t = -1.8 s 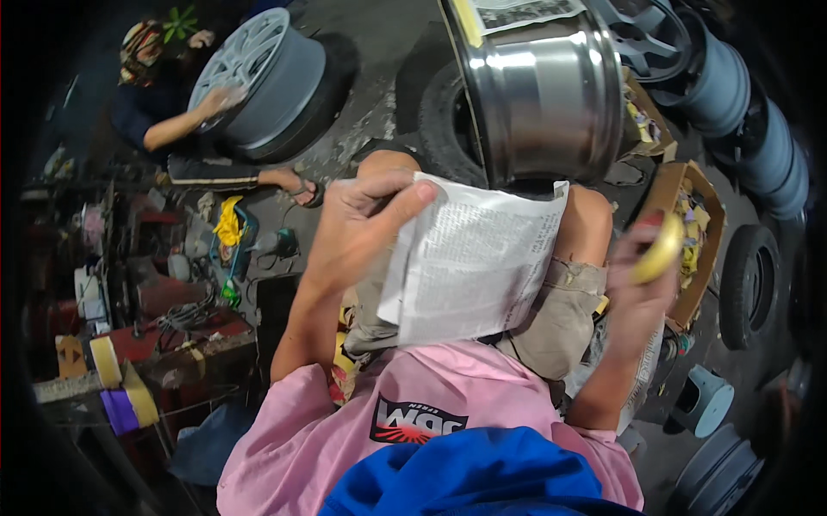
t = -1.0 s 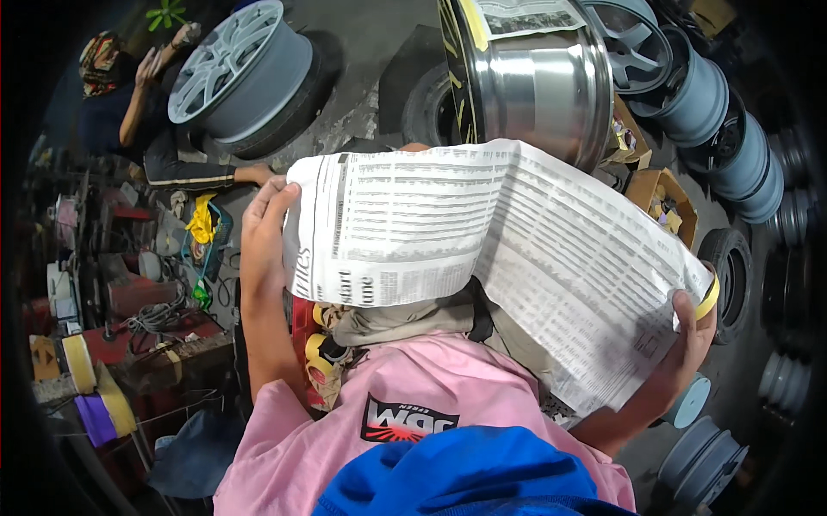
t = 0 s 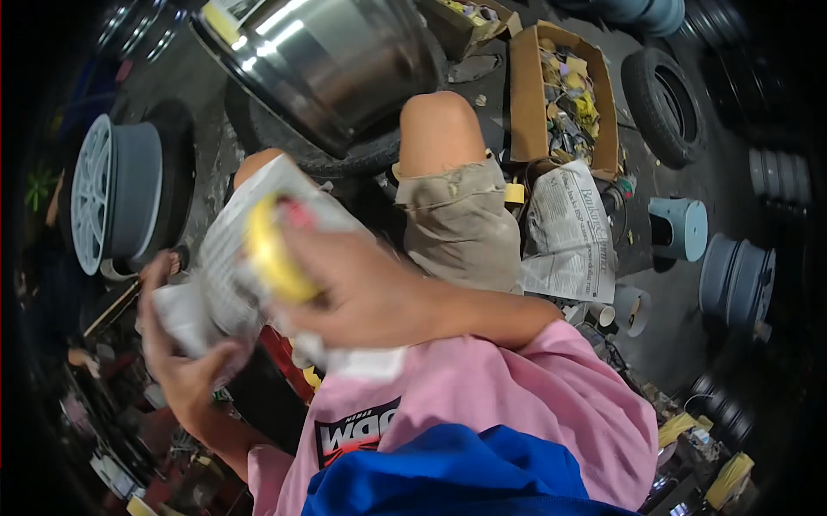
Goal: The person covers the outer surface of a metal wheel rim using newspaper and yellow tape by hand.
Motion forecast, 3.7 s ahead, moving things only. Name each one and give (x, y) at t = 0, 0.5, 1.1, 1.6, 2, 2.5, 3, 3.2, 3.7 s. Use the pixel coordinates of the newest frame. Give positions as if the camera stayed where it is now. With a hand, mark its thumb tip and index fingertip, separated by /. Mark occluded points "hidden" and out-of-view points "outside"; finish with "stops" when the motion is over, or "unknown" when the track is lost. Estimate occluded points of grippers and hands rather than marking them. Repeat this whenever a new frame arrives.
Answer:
newspaper strip printed with tables: (265, 245) (179, 316) (333, 425) hidden hidden hidden hidden hidden hidden
yellow masking tape roll: (280, 249) (590, 167) (537, 153) (496, 144) stops
newspaper sheet with Finance headline: (569, 239) (569, 239) (569, 239) (563, 236) (614, 238) (743, 358) hidden hidden (347, 255)
left hand: (225, 324)/(166, 262) (167, 372)/(159, 354) (330, 411)/(312, 398) (168, 268)/(177, 282) (485, 129)/(512, 96) (636, 132)/(652, 106) (651, 41)/(639, 14) (477, 32)/outside (218, 240)/(219, 213)
right hand: (287, 310)/(281, 267) (583, 174)/(594, 161) (536, 186)/(537, 173) (583, 225)/(607, 222) (600, 217)/(606, 201) (703, 219)/(712, 175) unknown

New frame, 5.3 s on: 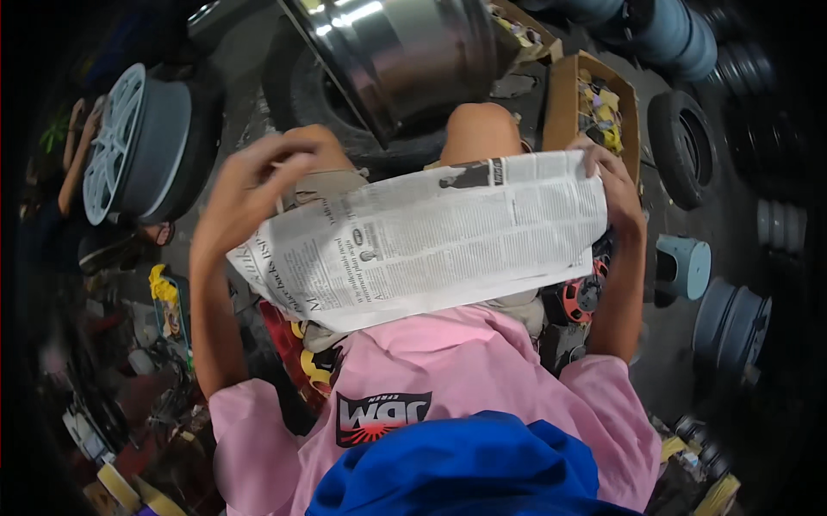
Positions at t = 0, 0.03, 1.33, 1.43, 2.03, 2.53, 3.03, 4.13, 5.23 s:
newspaper sheet with Finance headline: (426, 243) (430, 241) (442, 245) (431, 249) (424, 236) (429, 238) (440, 228) (456, 232) (529, 268)
left hand: (289, 164)/(296, 154) (332, 159)/(338, 150) (440, 186)/(422, 199) (440, 185)/(424, 196) (267, 196)/(262, 200) (237, 221)/(241, 221) (246, 200)/(244, 193) (439, 197)/(429, 184) (753, 161)/(686, 114)
right hand: (587, 166)/(585, 174) (584, 161)/(582, 168) (588, 172)/(598, 168) (528, 148)/(539, 145) (500, 137)/(524, 164) (621, 160)/(610, 181) (576, 172)/(580, 169) (578, 190)/(584, 182) (707, 166)/(691, 119)

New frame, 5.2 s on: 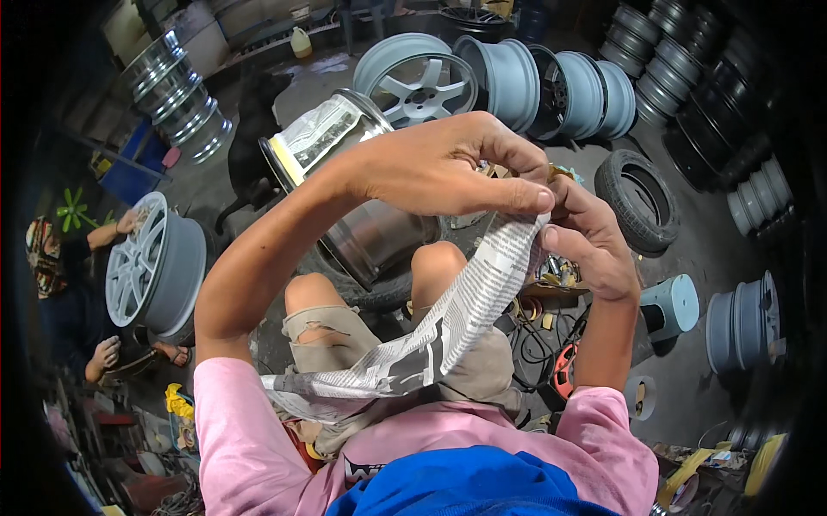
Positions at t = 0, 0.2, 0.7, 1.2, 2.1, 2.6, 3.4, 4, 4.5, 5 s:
newspaper sheet with Finance headline: (433, 335) (440, 322) (429, 298) (430, 269) (384, 222) (352, 203) (323, 193) (159, 274) (337, 394) (396, 366)
torn newspaper half with BSP headline: hidden hidden (565, 251) (517, 219) (478, 180) (507, 185) (450, 278) (565, 297) (533, 362) (533, 362)
left hand: (551, 213)/(510, 212) (556, 204)/(520, 216) (529, 145)/(508, 167) (329, 213)/(332, 169) (296, 177)/(303, 163) (264, 97)/(279, 95) (266, 191)/(273, 188) (90, 249)/(102, 249) (305, 368)/(292, 362) (431, 297)/(418, 293)
right hand: (545, 233)/(529, 208) (540, 223)/(526, 207) (549, 213)/(553, 206) (607, 175)/(605, 167) (550, 140)/(540, 139) (590, 159)/(582, 154) (526, 212)/(521, 207) (587, 306)/(592, 308) (521, 285)/(528, 281) (490, 283)/(493, 276)

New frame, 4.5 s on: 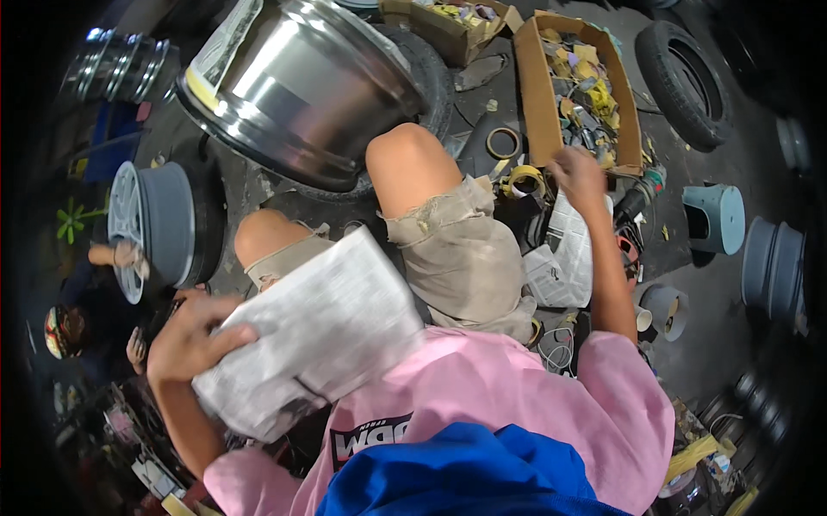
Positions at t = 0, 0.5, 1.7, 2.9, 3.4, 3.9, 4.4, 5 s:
yellow masking tape roll: (504, 143) (514, 143) (498, 128) (310, 248) (314, 219) (302, 228) (294, 243) (286, 266)
newspaper sheet with Finance headline: (317, 335) (392, 288) (388, 258) (368, 286) stops
left hand: (257, 338)/(250, 325) (411, 205)/(401, 192) (267, 247)/(259, 231) (331, 270)/(312, 228) (280, 256)/(259, 222) (317, 261)/(306, 233) (291, 259)/(282, 251) (262, 261)/(261, 257)
right hand: (550, 165)/(559, 160) (514, 153)/(517, 145) (493, 170)/(496, 118) (372, 235)/(340, 213) (372, 221)/(348, 206) (353, 256)/(345, 246) (352, 261)/(338, 255) (348, 275)/(332, 255)

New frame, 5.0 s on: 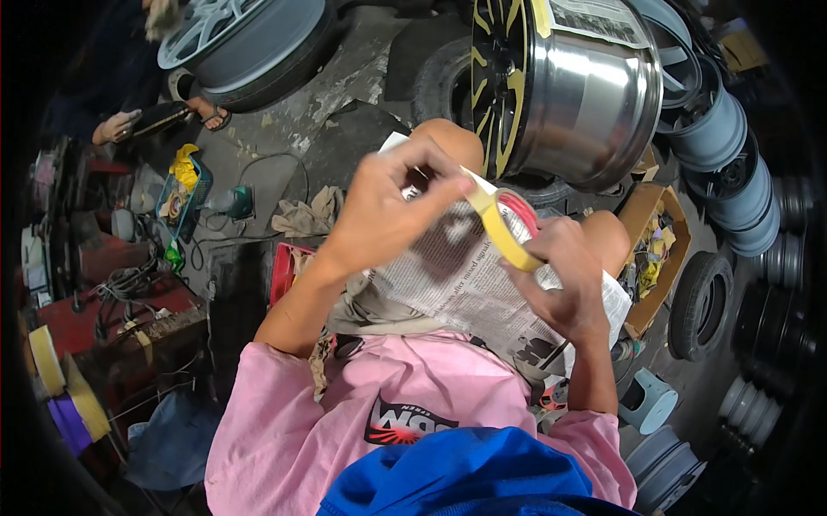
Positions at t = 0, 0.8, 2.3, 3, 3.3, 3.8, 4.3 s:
yellow masking tape roll: (513, 230) (592, 236) (557, 208) (545, 215) (549, 220) (543, 232) (539, 242)
newspaper sheet with Finance headline: (465, 271) (469, 254) (454, 239) (428, 233) (407, 232) (377, 230) (349, 234)
left hand: (467, 191)/(458, 182) (394, 127)/(391, 132) (349, 122)/(352, 128) (289, 118)/(293, 126) (271, 116)/(273, 124) (230, 124)/(234, 129) (193, 130)/(200, 136)
right hand: (506, 270)/(526, 251) (575, 247)/(600, 235) (551, 225)/(545, 199) (541, 233)/(532, 202) (532, 242)/(526, 209) (527, 246)/(524, 220) (526, 254)/(519, 229)

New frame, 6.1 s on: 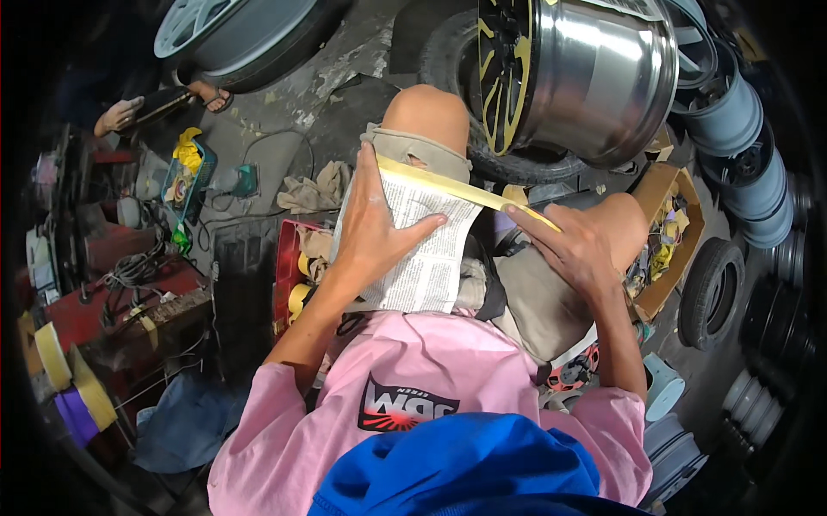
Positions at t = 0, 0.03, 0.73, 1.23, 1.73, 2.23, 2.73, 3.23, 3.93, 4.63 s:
yellow masking tape roll: (535, 219) (536, 220) (545, 233) (733, 232) hidden hidden hidden hidden hidden hidden
newspaper sheet with Finance headline: (413, 245) (414, 245) (405, 252) (407, 271) (614, 216) (528, 52) (575, 47) (608, 83) (581, 99) (595, 114)
left hand: (435, 219)/(364, 143) (434, 219)/(364, 143) (484, 198)/(483, 177) (407, 234)/(406, 221) (762, 141)/(751, 119) unknown
right hand: (543, 233)/(514, 209) (543, 233)/(514, 208) (526, 239)/(541, 216) (720, 223)/(727, 217) (590, 267)/(593, 261) (584, 255)/(613, 220) (529, 165)/(518, 162) (546, 167)/(542, 162) (504, 211)/(503, 214) (507, 245)/(507, 247)

